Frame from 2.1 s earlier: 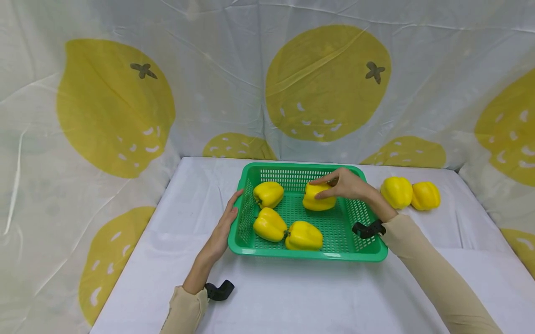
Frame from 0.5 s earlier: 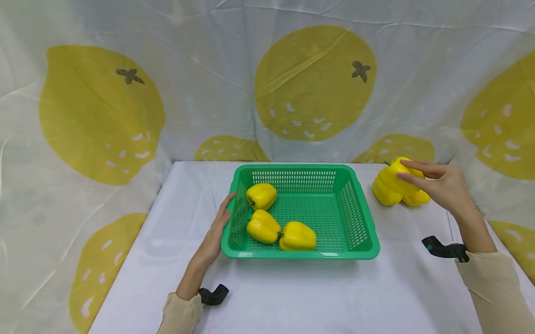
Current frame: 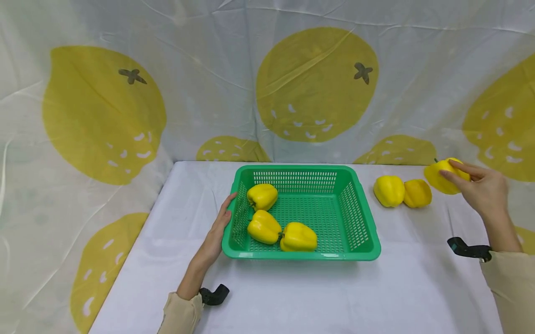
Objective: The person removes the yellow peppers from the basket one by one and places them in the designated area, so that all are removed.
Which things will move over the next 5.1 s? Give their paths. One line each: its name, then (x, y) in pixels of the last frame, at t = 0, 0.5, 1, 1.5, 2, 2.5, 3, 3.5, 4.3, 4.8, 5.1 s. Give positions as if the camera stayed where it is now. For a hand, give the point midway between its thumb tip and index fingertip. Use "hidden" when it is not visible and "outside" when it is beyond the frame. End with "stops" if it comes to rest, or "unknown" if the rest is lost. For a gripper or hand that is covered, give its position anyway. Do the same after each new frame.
yellow bell pepper: (446, 176) (452, 187) (448, 194) (447, 195) (445, 195) stops
right hand: (444, 167) (451, 176) (446, 184) (442, 185) (441, 186) (441, 186) (442, 182) (412, 159) (329, 158) (292, 168) (278, 175)

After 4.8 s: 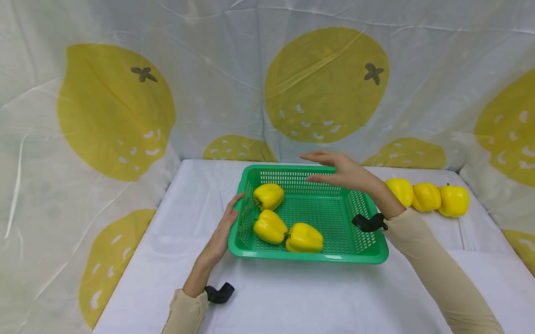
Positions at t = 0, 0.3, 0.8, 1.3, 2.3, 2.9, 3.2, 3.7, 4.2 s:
yellow bell pepper: (268, 196) (268, 196) (268, 196) (268, 196) (267, 196) (268, 197) (269, 198) (278, 196) (287, 187)
right hand: (299, 169) (285, 175) (273, 184) (267, 191) (263, 199) (261, 201) (262, 202) (270, 197) (279, 188)

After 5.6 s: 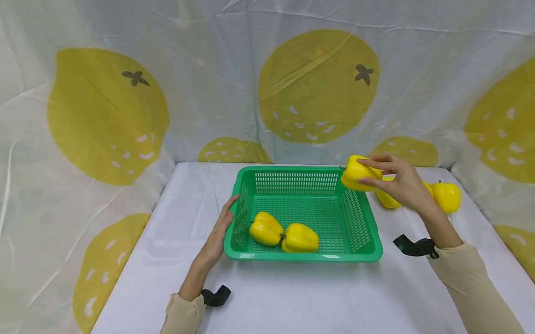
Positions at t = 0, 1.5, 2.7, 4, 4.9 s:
yellow bell pepper: (361, 173) (402, 216) (402, 222) stops
right hand: (356, 170) (399, 206) (399, 215) (402, 215) (371, 173)

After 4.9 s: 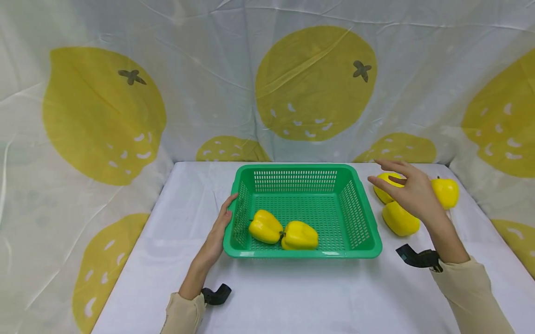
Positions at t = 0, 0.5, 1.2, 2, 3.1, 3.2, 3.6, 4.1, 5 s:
yellow bell pepper: (300, 236) (300, 236) (300, 236) (300, 236) (297, 236) (297, 236) (297, 227) (296, 227) (305, 202)
right hand: (369, 170) (324, 166) (299, 188) (296, 220) (291, 236) (291, 235) (291, 227) (290, 226) (301, 199)

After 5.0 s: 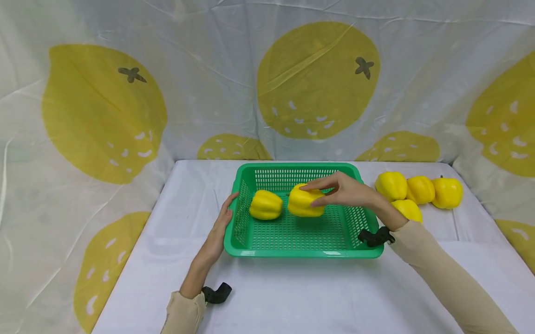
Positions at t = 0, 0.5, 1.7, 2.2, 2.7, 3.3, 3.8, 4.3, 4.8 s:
yellow bell pepper: (306, 200) (325, 194) (412, 187) (434, 197) (442, 209) (440, 218) stops
right hand: (302, 198) (322, 190) (410, 186) (434, 193) (442, 203) (438, 212) (438, 214) (438, 215) (439, 209)

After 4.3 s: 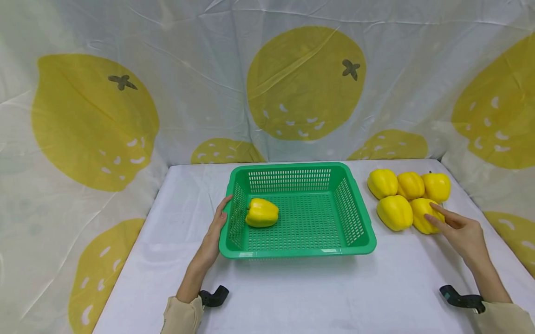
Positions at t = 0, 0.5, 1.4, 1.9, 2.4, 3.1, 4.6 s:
right hand: (427, 210) (427, 204) (331, 158) (275, 168) (260, 189) (256, 212) (257, 210)

